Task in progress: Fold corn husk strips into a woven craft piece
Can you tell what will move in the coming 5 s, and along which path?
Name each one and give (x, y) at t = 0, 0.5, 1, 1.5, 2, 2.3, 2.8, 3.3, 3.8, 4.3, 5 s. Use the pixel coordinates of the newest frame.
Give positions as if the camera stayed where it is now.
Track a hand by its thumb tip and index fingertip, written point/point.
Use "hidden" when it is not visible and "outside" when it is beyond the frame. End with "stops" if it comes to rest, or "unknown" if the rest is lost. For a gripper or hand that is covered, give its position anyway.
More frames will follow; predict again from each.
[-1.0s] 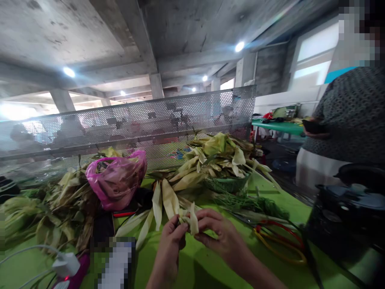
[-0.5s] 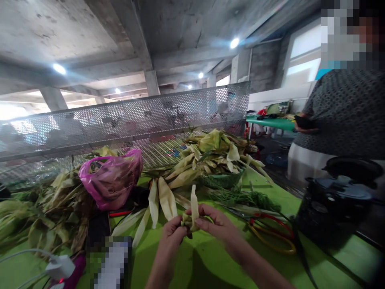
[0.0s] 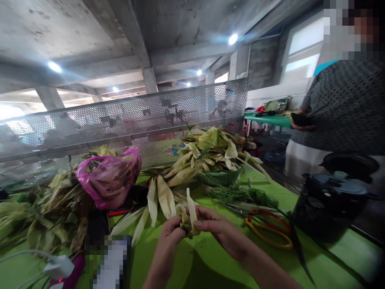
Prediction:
woven corn husk piece: (188, 220) (188, 217) (188, 217) (188, 217) (188, 217) (187, 215) (180, 214) (189, 219) (185, 217) (185, 218) (181, 219)
left hand: (188, 230)/(193, 224) (186, 225)/(189, 216) (184, 224)/(186, 215) (182, 223)/(184, 212) (183, 224)/(185, 215) (187, 218)/(186, 214) (184, 214)/(179, 215) (201, 224)/(198, 221) (191, 215)/(190, 214) (190, 217)/(190, 221) (192, 221)/(184, 230)
right hand: (196, 224)/(188, 218) (192, 215)/(197, 220) (194, 216)/(196, 219) (192, 217)/(188, 214) (191, 218)/(192, 218) (189, 219)/(195, 222) (191, 219)/(191, 222) (190, 216)/(190, 219) (195, 212)/(190, 207) (195, 204)/(192, 203) (190, 217)/(183, 219)

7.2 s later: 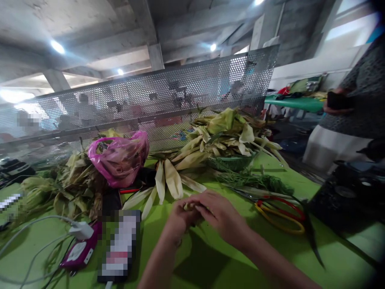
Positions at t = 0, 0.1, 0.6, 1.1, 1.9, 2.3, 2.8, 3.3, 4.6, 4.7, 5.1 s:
woven corn husk piece: (189, 206) (188, 206) (176, 195) (174, 195) (197, 202) (199, 210) (198, 207) (184, 197) (196, 206) (196, 206) (189, 199)
left hand: (206, 210)/(203, 209) (203, 205)/(198, 204) (179, 186)/(176, 187) (176, 184)/(174, 186) (208, 202)/(200, 200) (218, 215)/(210, 198) (213, 208)/(209, 209) (177, 184)/(185, 194) (194, 195)/(194, 205) (193, 194)/(193, 203) (183, 188)/(187, 191)
right hand: (196, 206)/(186, 204) (196, 206)/(185, 202) (181, 214)/(178, 212) (188, 230)/(186, 229) (209, 183)/(214, 191) (198, 196)/(204, 204) (201, 190)/(202, 194) (203, 194)/(207, 200) (202, 189)/(203, 197) (203, 189)/(202, 193) (193, 197)/(197, 204)

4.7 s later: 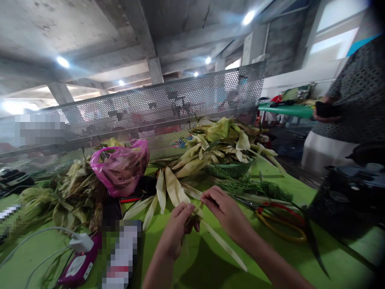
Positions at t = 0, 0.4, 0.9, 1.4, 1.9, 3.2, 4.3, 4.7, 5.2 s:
woven corn husk piece: (197, 214) (190, 207) (183, 204) (185, 204) (197, 207) (187, 205) (198, 207) (196, 206) (194, 204)
left hand: (193, 203)/(194, 211) (184, 196)/(188, 199) (172, 195)/(174, 196) (179, 195)/(180, 196) (195, 202)/(194, 212) (185, 197)/(187, 197) (197, 204)/(199, 210) (195, 201)/(194, 204) (191, 199)/(192, 207)
right hand: (203, 197)/(202, 201) (194, 205)/(198, 212) (193, 207)/(191, 213) (193, 205)/(192, 214) (203, 196)/(207, 204) (193, 216)/(193, 223) (198, 200)/(200, 206) (197, 201)/(198, 202) (196, 206)/(198, 206)

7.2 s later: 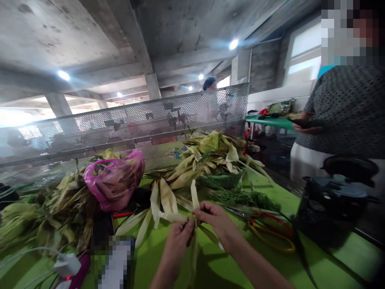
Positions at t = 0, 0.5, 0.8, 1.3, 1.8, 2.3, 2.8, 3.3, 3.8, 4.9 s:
woven corn husk piece: (194, 217) (187, 212) (187, 212) (188, 213) (188, 216) (182, 211) (183, 211) (186, 214) (187, 215) (184, 212)
right hand: (193, 210)/(198, 216) (189, 217)/(194, 212) (189, 220)/(194, 219) (191, 216)/(195, 217) (193, 214)/(196, 220) (185, 214)/(185, 218) (188, 210)/(184, 215) (192, 209)/(192, 207) (191, 212)/(191, 215) (193, 206)/(191, 210)

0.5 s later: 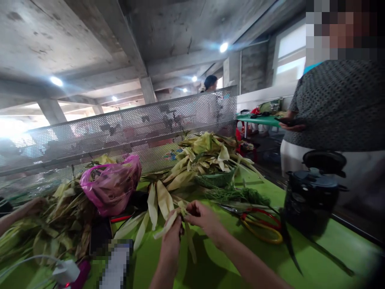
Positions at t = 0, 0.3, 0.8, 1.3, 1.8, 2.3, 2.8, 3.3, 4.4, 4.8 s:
right hand: (183, 216)/(189, 211) (184, 219)/(189, 218) (185, 215)/(189, 216) (187, 213)/(191, 219) (179, 214)/(180, 217) (182, 209)/(179, 215) (186, 208)/(186, 206) (185, 211)/(185, 214) (187, 205)/(186, 209) (181, 210)/(178, 215)

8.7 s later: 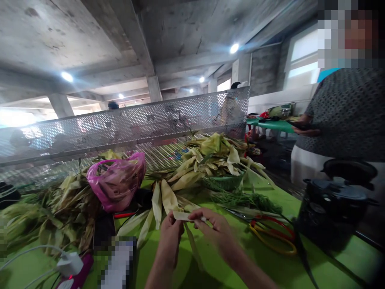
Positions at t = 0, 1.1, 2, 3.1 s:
woven corn husk piece: (183, 216) (188, 217) (187, 216) (196, 232)
left hand: (186, 215)/(184, 215) (191, 217)/(191, 215) (189, 215)/(187, 219) (205, 239)/(208, 237)
right hand: (196, 221)/(190, 222) (192, 216)/(192, 217) (194, 210)/(190, 212) (202, 204)/(198, 208)

